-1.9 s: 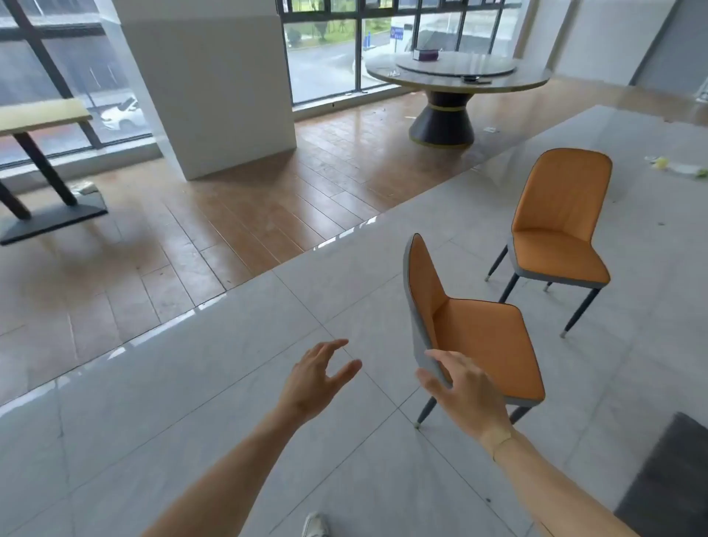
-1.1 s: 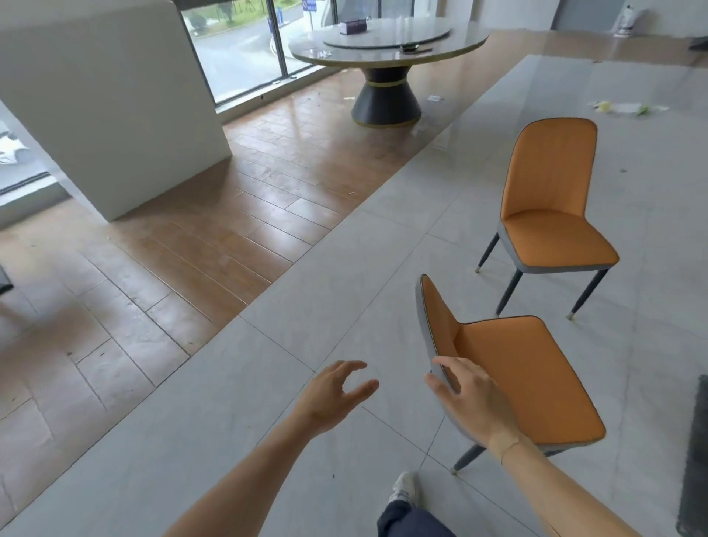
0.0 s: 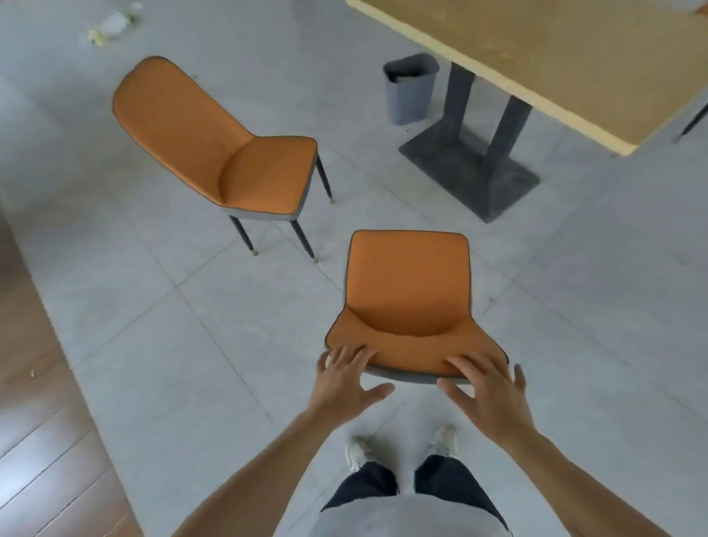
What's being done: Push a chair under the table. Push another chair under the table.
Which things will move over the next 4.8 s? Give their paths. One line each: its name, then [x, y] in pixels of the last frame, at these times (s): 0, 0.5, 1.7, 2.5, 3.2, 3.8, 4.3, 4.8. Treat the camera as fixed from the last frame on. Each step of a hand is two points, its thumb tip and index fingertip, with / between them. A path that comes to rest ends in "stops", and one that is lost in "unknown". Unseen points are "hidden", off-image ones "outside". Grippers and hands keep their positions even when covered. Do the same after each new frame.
orange padded chair with grey back: [409, 304] [408, 306] [414, 230] [439, 179] [439, 164] [421, 171] stops
left hand: [395, 382]/[377, 347] [411, 377]/[385, 347] [378, 227]/[372, 218] [391, 137]/[393, 136] [374, 129]/[385, 117] [237, 158]/[241, 154] [79, 170]/[81, 168] outside
right hand: [443, 380]/[448, 362] [433, 375]/[447, 354] [397, 232]/[419, 235] [405, 145]/[427, 157] [395, 153]/[419, 144] [272, 168]/[284, 170] [114, 150]/[123, 153] outside

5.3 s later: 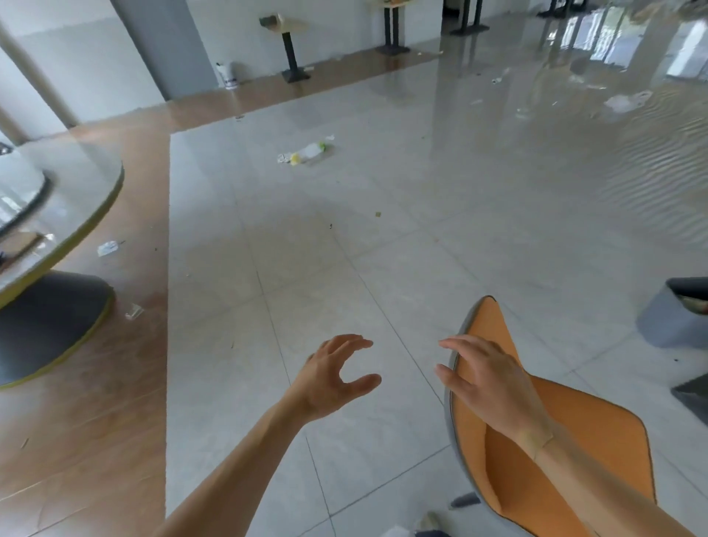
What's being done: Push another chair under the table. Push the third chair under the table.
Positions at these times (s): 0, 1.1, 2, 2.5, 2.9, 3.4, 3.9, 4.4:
orange padded chair with grey back: [548, 432] [526, 412] [543, 403] [608, 413] [667, 403] outside outside outside
left hand: [377, 375]/[371, 341] [468, 320]/[492, 327] [479, 331]/[502, 340] [543, 374]/[551, 367] [604, 385]/[604, 369] outside/[701, 368] outside outside
right hand: [439, 366]/[439, 340] [452, 362]/[470, 379] [470, 356]/[492, 392] [554, 406]/[586, 436] [639, 420]/[668, 442] outside outside outside

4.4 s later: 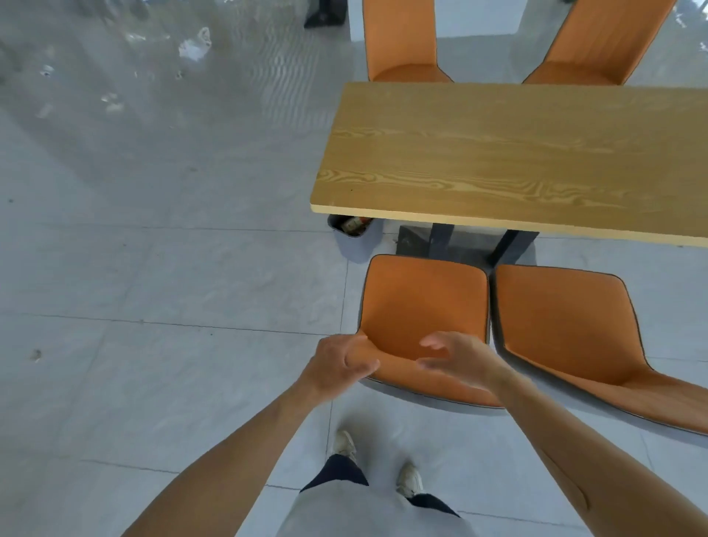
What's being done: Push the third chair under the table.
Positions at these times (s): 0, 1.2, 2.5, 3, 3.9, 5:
left hand: [380, 359]/[368, 342] [65, 94]/[65, 82] [190, 3]/[196, 5] outside outside outside
right hand: [415, 362]/[419, 341] [107, 85]/[118, 71] outside outside outside outside

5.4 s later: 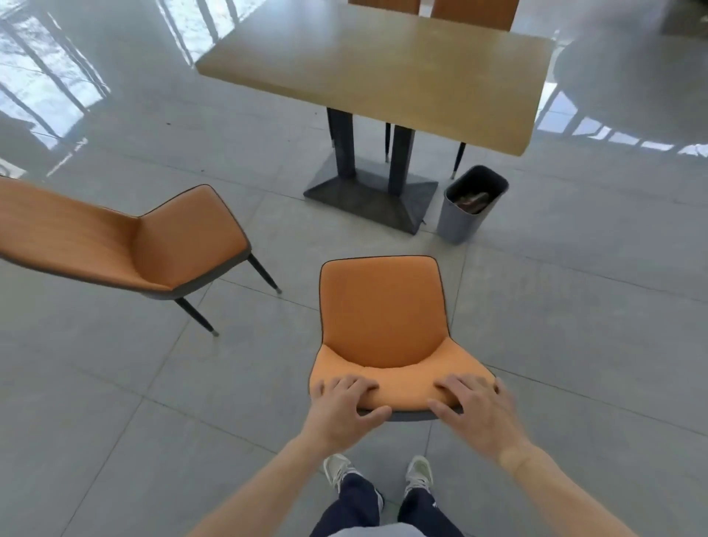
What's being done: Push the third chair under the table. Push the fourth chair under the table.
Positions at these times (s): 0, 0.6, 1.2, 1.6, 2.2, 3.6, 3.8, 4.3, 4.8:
orange padded chair with grey back: [387, 335] [388, 327] [381, 302] [373, 274] [369, 244] [372, 210] [373, 210] [372, 208] [356, 213]
left hand: [388, 406]/[376, 383] [400, 421]/[372, 385] [381, 367]/[357, 342] [349, 306]/[335, 288] [333, 249]/[325, 235] [320, 182]/[321, 176] [320, 182]/[321, 177] [307, 180]/[310, 170] [217, 203]/[223, 199]
right hand: [429, 400]/[434, 384] [418, 416]/[430, 380] [395, 368]/[411, 343] [362, 307]/[385, 295] [345, 250]/[369, 245] [330, 180]/[357, 188] [332, 187]/[358, 188] [332, 195]/[353, 189] [265, 206]/[281, 200]

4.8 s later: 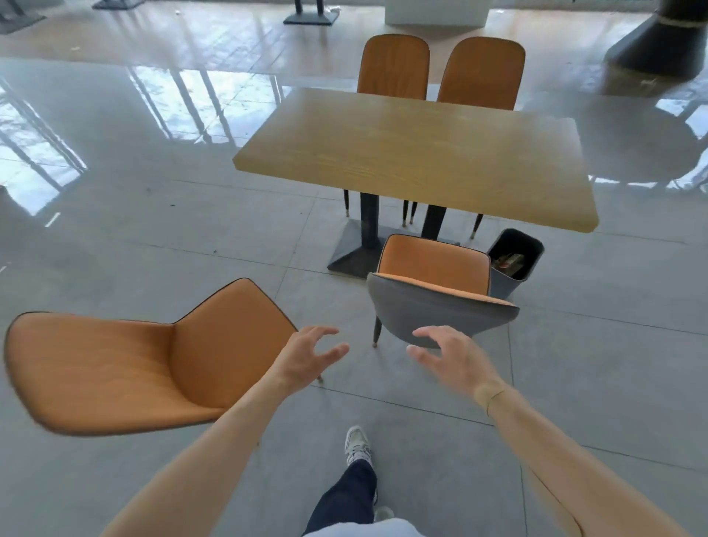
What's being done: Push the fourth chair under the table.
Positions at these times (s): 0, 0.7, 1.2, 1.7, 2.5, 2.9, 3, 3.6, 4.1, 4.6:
orange padded chair with grey back: [171, 363] [171, 363] [171, 363] [171, 363] [171, 363] [171, 349] [167, 348] [162, 340] [194, 313] [226, 284]
left hand: [346, 344]/[337, 330] outside outside outside [9, 352]/[53, 333] outside/[51, 337] outside/[52, 338] [11, 353]/[62, 334] [79, 327]/[117, 311] [145, 302]/[168, 288]
right hand: [411, 345]/[415, 330] [19, 505]/[39, 460] outside outside [39, 366]/[83, 357] outside/[61, 381] outside/[62, 379] [10, 368]/[77, 372] [82, 338]/[144, 340] [150, 308]/[202, 309]

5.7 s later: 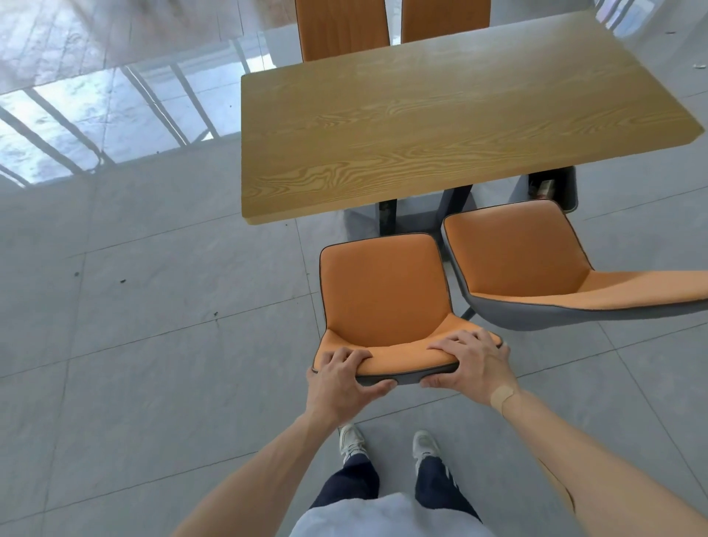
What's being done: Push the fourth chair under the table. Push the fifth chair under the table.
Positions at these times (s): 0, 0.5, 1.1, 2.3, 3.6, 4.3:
orange padded chair with grey back: [389, 307] [405, 313] [350, 347] hidden hidden hidden
left hand: [394, 380]/[371, 356] [397, 378]/[372, 349] [206, 357]/[202, 346] outside outside outside
right hand: [420, 379]/[429, 347] [426, 369]/[433, 344] [245, 321]/[248, 302] [45, 34]/[56, 28] outside outside

